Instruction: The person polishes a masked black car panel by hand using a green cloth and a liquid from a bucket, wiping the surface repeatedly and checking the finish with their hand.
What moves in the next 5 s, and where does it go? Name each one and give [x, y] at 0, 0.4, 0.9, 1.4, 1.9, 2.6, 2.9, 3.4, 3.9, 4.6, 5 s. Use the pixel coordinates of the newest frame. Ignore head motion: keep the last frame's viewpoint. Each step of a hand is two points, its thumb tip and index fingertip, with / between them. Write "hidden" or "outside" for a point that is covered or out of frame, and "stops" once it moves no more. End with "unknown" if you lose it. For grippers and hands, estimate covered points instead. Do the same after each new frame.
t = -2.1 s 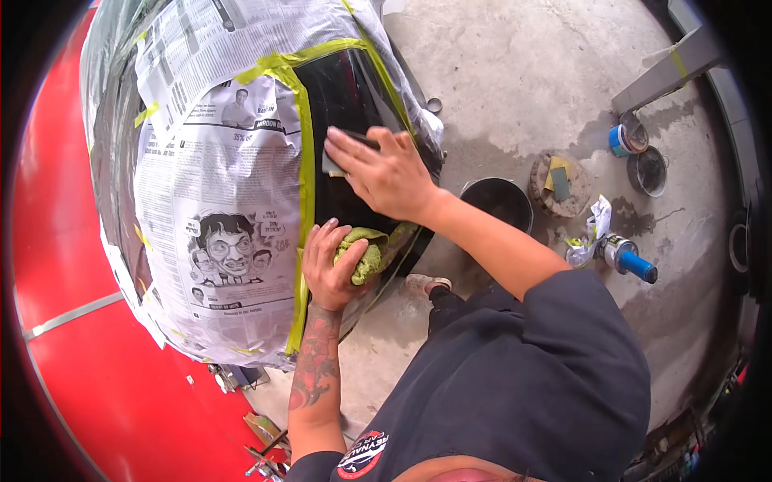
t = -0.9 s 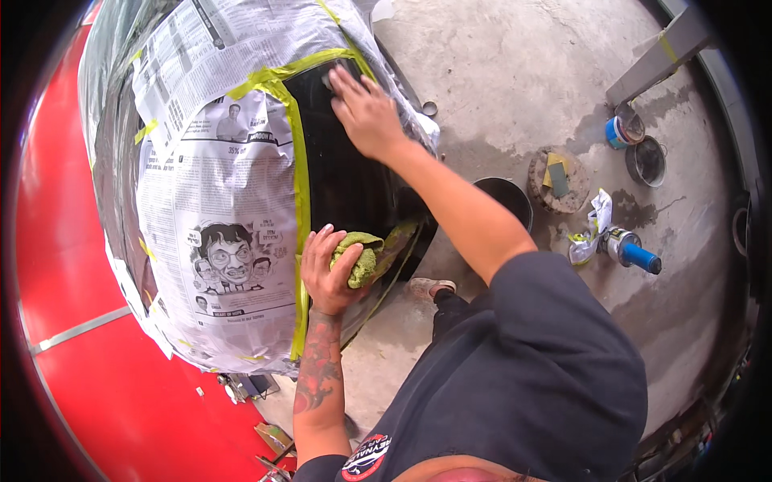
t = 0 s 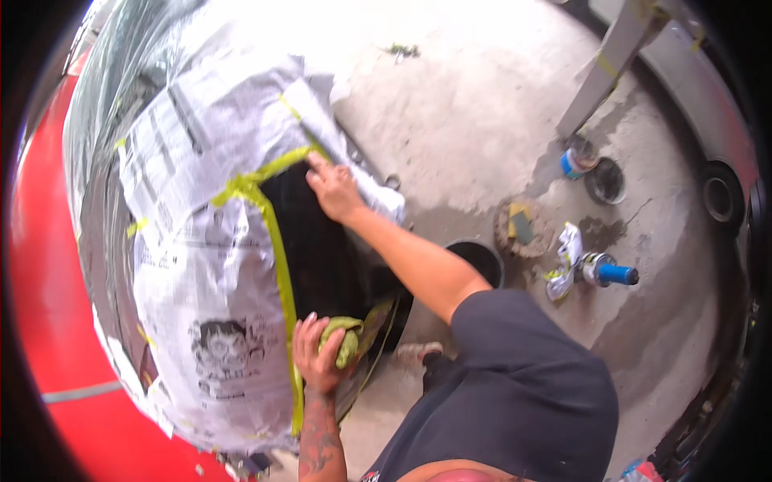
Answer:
green cloth: [344, 341] [343, 341] [343, 340] [341, 342] [344, 337] [340, 338] [334, 302] [321, 230] [325, 339] [332, 360] [329, 362]
grey and yellow sanding block: [312, 163] [319, 162] [328, 175] [324, 181] [322, 157] [342, 202] [401, 262] [393, 245] [343, 302] [325, 239] [340, 264]
left hand: [356, 344]/[339, 329] [353, 344]/[341, 331] [352, 344]/[340, 331] [352, 345]/[339, 332] [355, 340]/[342, 326] [348, 341]/[336, 327] [338, 300]/[330, 294] [327, 228]/[312, 223] [324, 337]/[320, 333] [340, 357]/[330, 354] [340, 359]/[329, 354]
right hand: [309, 174]/[310, 155] [319, 174]/[316, 157] [325, 190]/[321, 170] [325, 191]/[325, 175] [318, 169]/[315, 149] [342, 209]/[338, 192] [398, 250]/[394, 246] [400, 240]/[392, 229] [343, 328]/[342, 288] [317, 264]/[326, 221] [335, 297]/[343, 252]

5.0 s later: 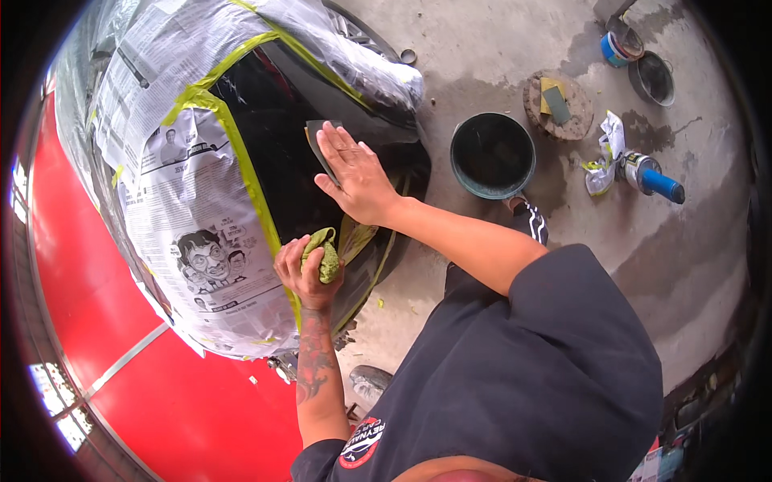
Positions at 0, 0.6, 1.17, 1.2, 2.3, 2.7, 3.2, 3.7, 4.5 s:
grey and yellow sanding block: [323, 145] [371, 137] [323, 129] [323, 132] [350, 110] [360, 120] [321, 97] [306, 80] [328, 95]
right hand: [322, 181]/[325, 131] [368, 154]/[372, 127] [335, 173]/[328, 130] [332, 169]/[323, 127] [359, 131]/[351, 112] [362, 138]/[350, 108] [335, 121]/[320, 90] [321, 100]/[307, 71] [348, 121]/[333, 87]

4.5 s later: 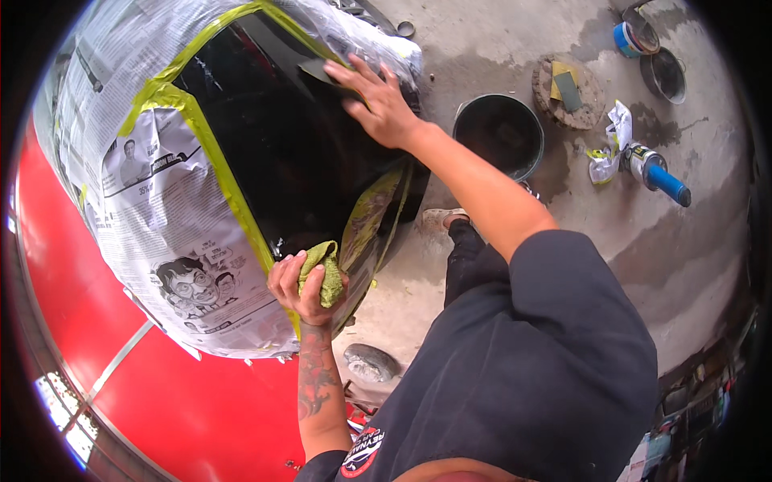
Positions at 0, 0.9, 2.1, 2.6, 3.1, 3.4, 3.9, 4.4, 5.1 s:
grey and yellow sanding block: [323, 74] [383, 116] [325, 78] [295, 79] [256, 39] [315, 81] [349, 97] [321, 78] [301, 61]
right hand: [347, 104]/[329, 65] [391, 130]/[383, 99] [328, 101]/[314, 62] [303, 110]/[286, 70] [258, 74]/[258, 32] [309, 112]/[309, 69] [356, 122]/[342, 87] [331, 105]/[315, 65] [322, 95]/[309, 55]

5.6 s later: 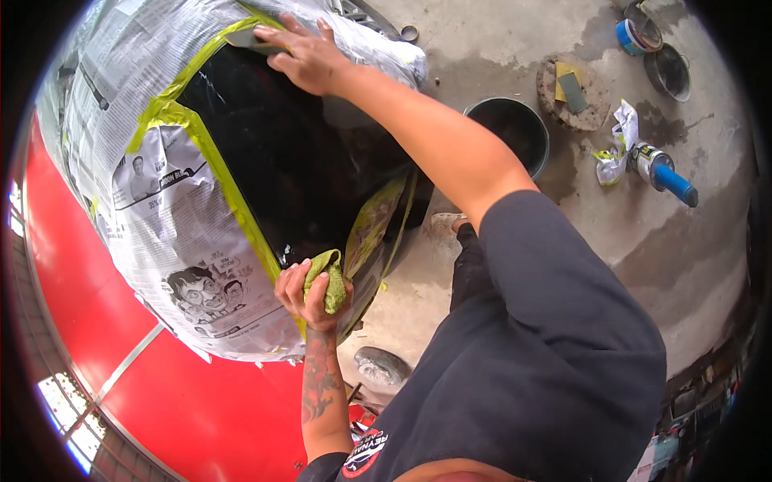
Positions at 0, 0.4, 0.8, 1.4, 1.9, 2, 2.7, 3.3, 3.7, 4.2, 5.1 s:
green cloth: [328, 280] [330, 278] [326, 278] [331, 271] [330, 272] [333, 272] [295, 220] [330, 287] [332, 282] stops
grey and yellow sanding block: [250, 42] [254, 31] [356, 108] [400, 122] [366, 146] [360, 163] [312, 148] [297, 227] [273, 173] [218, 86] [237, 49]
left hand: [346, 272]/[324, 273] [341, 269]/[326, 270] [336, 269]/[324, 271] [344, 262]/[329, 264] [341, 265]/[329, 264] [339, 264]/[331, 259] [300, 211]/[289, 205] [336, 277]/[324, 276] [339, 276]/[328, 274] [342, 274]/[329, 274] [345, 273]/[330, 273]
right hand: [276, 64]/[258, 33] [270, 52]/[253, 28] [383, 139]/[362, 104] [400, 143]/[397, 112] [362, 189]/[361, 142] [356, 208]/[356, 157] [315, 202]/[303, 145] [318, 256]/[285, 234] [291, 216]/[259, 183] [226, 121]/[201, 85] [226, 74]/[232, 30]

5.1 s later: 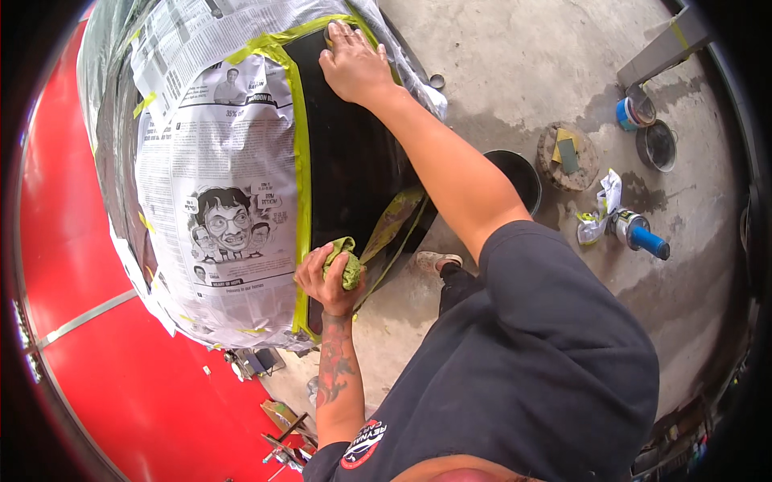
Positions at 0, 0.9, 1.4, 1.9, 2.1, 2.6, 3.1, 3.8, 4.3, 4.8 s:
grey and yellow sanding block: [334, 36] hidden hidden [336, 112] [354, 194] [362, 141] [328, 79] [327, 88] [339, 50] hidden
left hand: [357, 260]/[347, 254] [357, 265]/[345, 258] [355, 263]/[346, 256] [358, 265]/[350, 258] [359, 266]/[349, 259] [357, 264]/[348, 256] [361, 246]/[354, 236] stops
right hand: [320, 51]/[334, 20] [313, 154]/[310, 107] [305, 141]/[309, 91] [331, 165]/[331, 116] [359, 240]/[344, 201] [352, 179]/[363, 127] [317, 108]/[326, 63] [319, 121]/[325, 74] [322, 70]/[343, 37] [323, 29]/[346, 22]

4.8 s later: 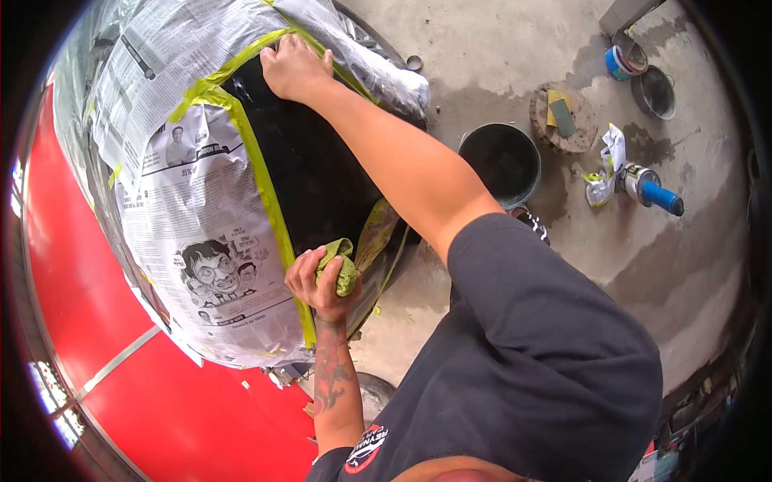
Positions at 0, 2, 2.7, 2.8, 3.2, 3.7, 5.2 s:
grey and yellow sanding block: hidden [367, 148] [306, 78] [289, 62] [322, 125] [278, 55] [358, 106]
right hand: [265, 47]/[291, 31] [376, 179]/[367, 137] [308, 99]/[298, 69] [290, 63]/[288, 59] [331, 162]/[321, 113] [278, 77]/[280, 44] [355, 124]/[356, 95]

